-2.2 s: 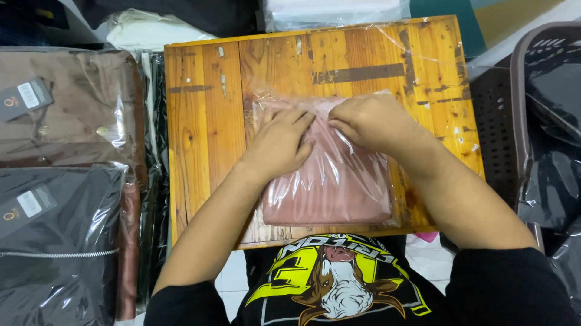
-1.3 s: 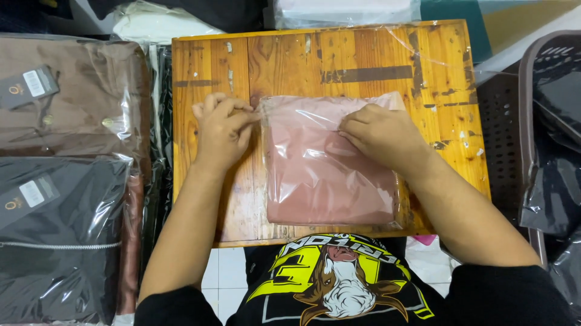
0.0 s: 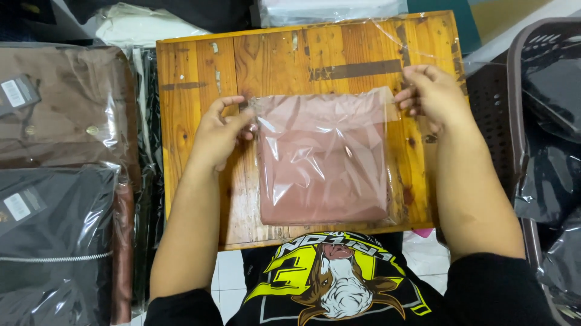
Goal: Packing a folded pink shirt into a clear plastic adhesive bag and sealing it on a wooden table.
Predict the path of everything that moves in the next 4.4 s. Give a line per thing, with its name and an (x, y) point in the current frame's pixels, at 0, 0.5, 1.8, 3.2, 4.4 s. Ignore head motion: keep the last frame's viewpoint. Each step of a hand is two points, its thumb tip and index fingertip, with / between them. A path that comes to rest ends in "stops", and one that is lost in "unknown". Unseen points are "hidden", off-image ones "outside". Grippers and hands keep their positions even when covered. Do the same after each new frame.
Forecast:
left hand: (252, 113)/(242, 97) (252, 92)/(251, 89) (251, 119)/(249, 105) (256, 137)/(247, 117) (308, 131)/(297, 93)
right hand: (407, 71)/(407, 70) (381, 86)/(383, 78) (395, 110)/(397, 91) (385, 129)/(392, 101) (335, 139)/(348, 91)

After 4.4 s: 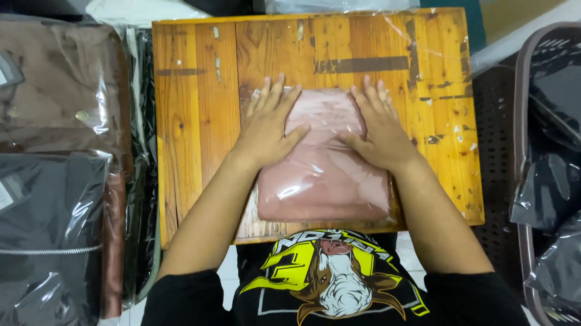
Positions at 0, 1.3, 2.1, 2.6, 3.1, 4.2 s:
pink shirt in clear plastic bag: (324, 156) (321, 150) (330, 114) (318, 132) (319, 130) (312, 120)
left hand: (309, 128)/(299, 88) (239, 114)/(240, 77) (262, 119)/(258, 96) (301, 96)/(300, 73) (309, 97)/(309, 74) (278, 153)/(248, 140)
right hand: (337, 137)/(352, 88) (314, 205)/(306, 185) (408, 114)/(390, 112) (310, 132)/(338, 81) (291, 156)/(312, 90) (334, 124)/(372, 79)

